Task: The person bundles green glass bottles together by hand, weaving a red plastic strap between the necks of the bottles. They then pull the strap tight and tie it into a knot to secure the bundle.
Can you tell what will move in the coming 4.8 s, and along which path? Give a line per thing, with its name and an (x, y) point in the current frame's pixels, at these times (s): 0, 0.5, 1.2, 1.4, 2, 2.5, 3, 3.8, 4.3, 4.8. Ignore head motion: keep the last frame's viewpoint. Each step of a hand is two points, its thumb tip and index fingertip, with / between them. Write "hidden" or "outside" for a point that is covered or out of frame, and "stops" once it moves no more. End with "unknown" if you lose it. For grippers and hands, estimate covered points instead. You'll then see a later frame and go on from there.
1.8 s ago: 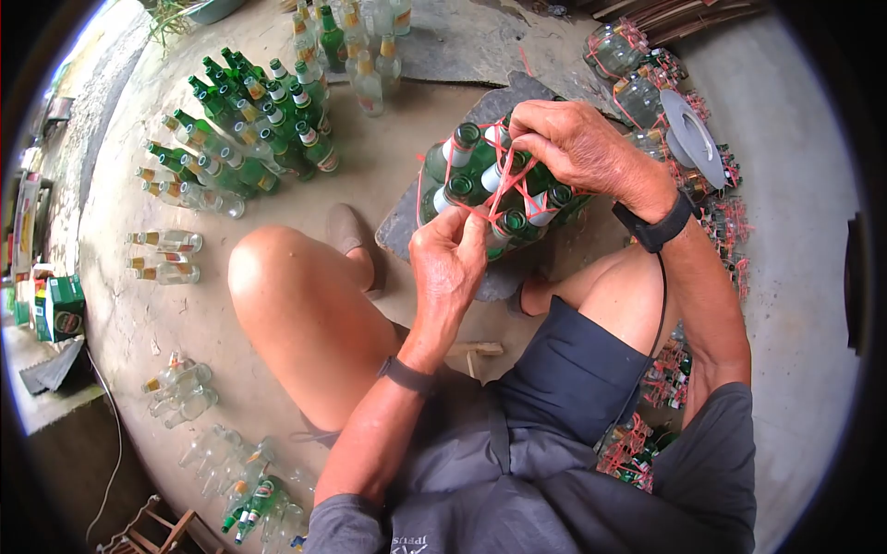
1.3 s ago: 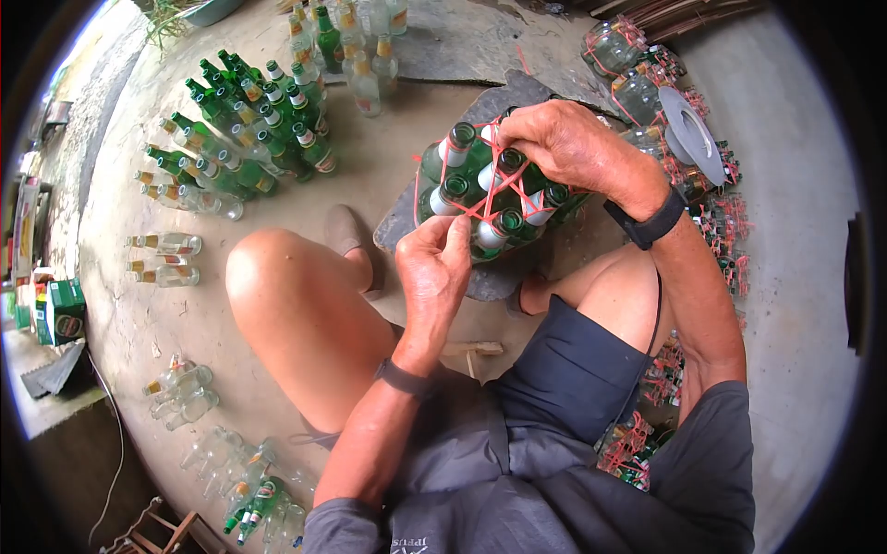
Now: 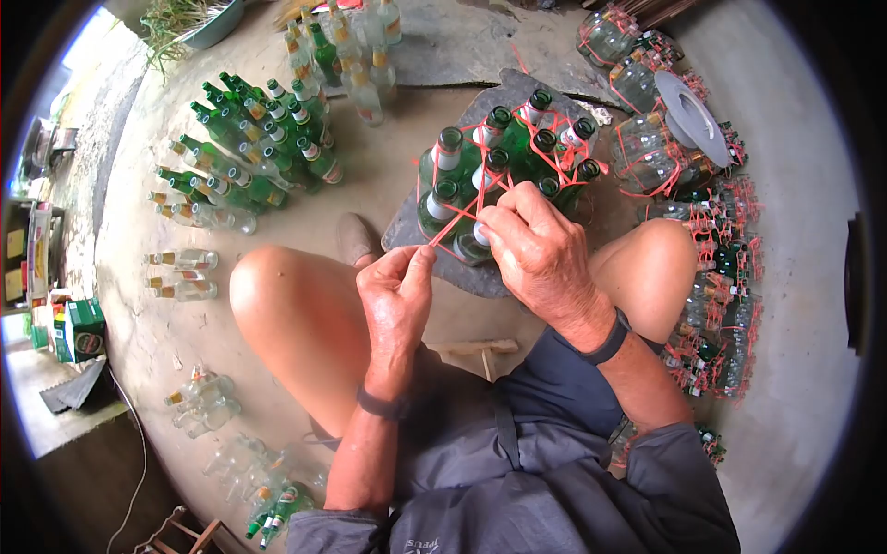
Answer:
red plastic strap: (468, 208) (466, 215) (478, 203) (469, 203) (476, 205) (483, 200) (481, 192) (469, 201) (470, 203) (491, 207)
left hand: (427, 250)/(430, 257) (422, 255)/(427, 265) (474, 232)/(472, 230) (463, 229)/(467, 239) (449, 224)/(445, 221) (458, 198)/(451, 200) (455, 171)/(453, 165) (425, 167)/(420, 162) (433, 180)/(435, 181) (450, 196)/(457, 196)
right hand: (491, 230)/(488, 217) (433, 264)/(434, 267) (436, 276)/(444, 270) (440, 287)/(435, 278) (491, 244)/(504, 211) (494, 227)/(499, 207) (502, 228)/(502, 219) (493, 236)/(500, 208) (493, 235)/(502, 204) (516, 240)/(521, 210)

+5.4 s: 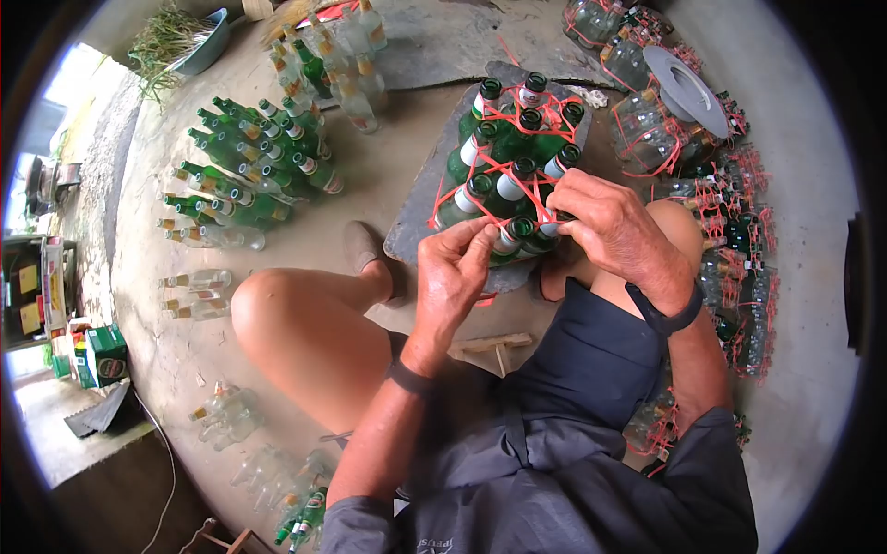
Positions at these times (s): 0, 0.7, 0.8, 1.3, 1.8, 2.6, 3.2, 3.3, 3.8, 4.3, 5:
red plastic strap: (496, 219) (486, 213) (488, 213) (490, 212) (492, 211) (504, 207) (509, 191) (508, 191) (507, 193) (496, 204) (484, 206)
left hand: (489, 225)/(492, 214) (477, 208)/(474, 222) (481, 205)/(478, 226) (484, 202)/(483, 227) (483, 206)/(481, 235) (491, 204)/(493, 222) (489, 207)/(487, 229) (490, 208)/(488, 228) (491, 207)/(493, 223) (469, 224)/(469, 234) (452, 229)/(455, 237)
right hand: (569, 227)/(558, 207) (522, 202)/(506, 199) (514, 205)/(501, 205) (519, 210)/(509, 203) (515, 208)/(508, 201) (531, 193)/(544, 182) (528, 153)/(535, 145) (525, 149)/(531, 143) (518, 147)/(518, 143) (524, 152)/(516, 151) (503, 242)/(523, 220)

